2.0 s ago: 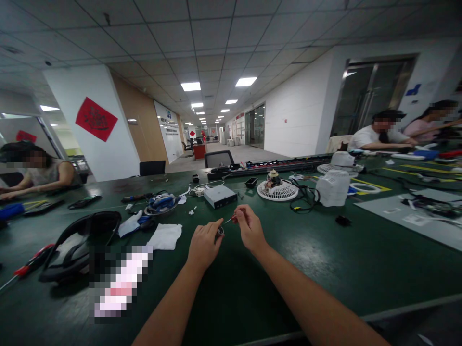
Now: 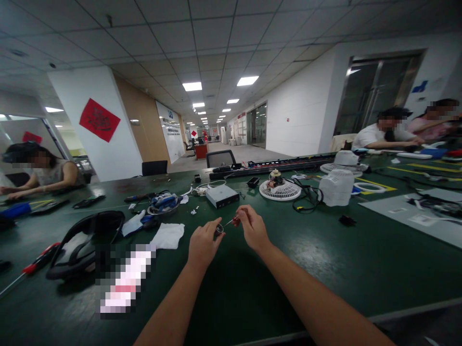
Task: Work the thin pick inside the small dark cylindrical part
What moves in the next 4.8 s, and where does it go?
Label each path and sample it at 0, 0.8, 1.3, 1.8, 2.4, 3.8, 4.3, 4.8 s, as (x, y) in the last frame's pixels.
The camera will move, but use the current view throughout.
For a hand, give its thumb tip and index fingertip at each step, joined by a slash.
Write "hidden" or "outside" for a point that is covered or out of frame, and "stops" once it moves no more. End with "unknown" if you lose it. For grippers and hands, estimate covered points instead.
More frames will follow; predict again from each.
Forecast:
thin pick with red handle: (232, 221) (250, 209) (267, 229) hidden hidden hidden (261, 228) (255, 222)
left hand: (221, 233)/(221, 218) (214, 236)/(225, 221) (217, 232)/(220, 216) (219, 230)/(216, 213) (223, 236)/(223, 227) (228, 238)/(226, 230) (225, 238)/(225, 229) (224, 237)/(224, 229)
right hand: (239, 209)/(236, 213) (245, 207)/(242, 209) (232, 232)/(234, 231) (233, 227)/(228, 227) (229, 223)/(227, 224) (229, 229)/(228, 229) (227, 229)/(230, 233) (227, 232)/(228, 230)

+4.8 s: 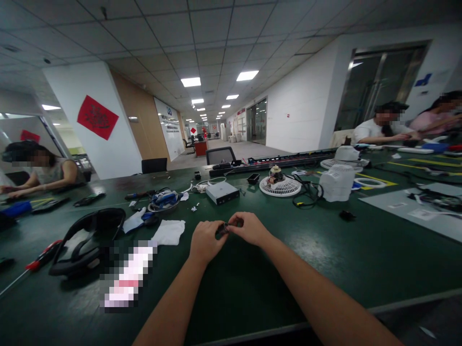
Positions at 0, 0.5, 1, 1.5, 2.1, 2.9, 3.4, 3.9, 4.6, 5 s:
thin pick with red handle: (255, 218) (250, 211) (244, 205) (236, 212) (231, 218) stops
left hand: (225, 233)/(225, 226) (223, 236)/(229, 227) (222, 230)/(224, 221) (219, 228)/(218, 217) (218, 228)/(218, 218) (217, 226)/(217, 216) (219, 228)/(219, 218) (220, 228)/(219, 219) (221, 230)/(220, 223) (221, 231)/(221, 225)
right hand: (228, 228)/(228, 226) (230, 231)/(232, 229) (241, 206)/(235, 205) (239, 203)/(239, 207) (232, 211)/(234, 212) (232, 211)/(234, 211) (235, 207)/(237, 210) (233, 211)/(235, 212) stops

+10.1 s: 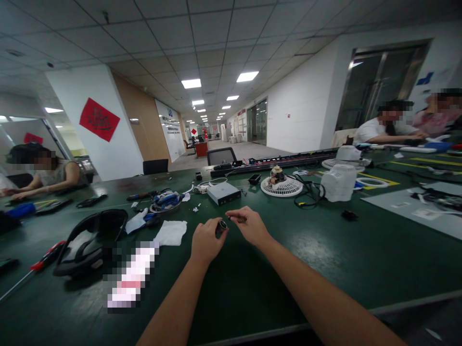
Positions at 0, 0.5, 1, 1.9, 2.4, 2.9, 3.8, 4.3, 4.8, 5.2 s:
thin pick with red handle: (238, 217) (240, 217) (237, 221) (234, 228) hidden hidden (236, 216) (233, 217) stops
left hand: (225, 229)/(223, 221) (226, 232)/(223, 226) (225, 232)/(222, 229) (221, 233)/(221, 230) (225, 237)/(222, 234) (224, 237)/(226, 233) (225, 230)/(222, 217) (225, 231)/(223, 219) stops
right hand: (233, 219)/(226, 214) (232, 217)/(228, 215) (227, 223)/(227, 223) (226, 233)/(220, 233) (228, 234)/(228, 230) (229, 234)/(231, 233) (243, 202)/(238, 211) (237, 205)/(235, 213) stops

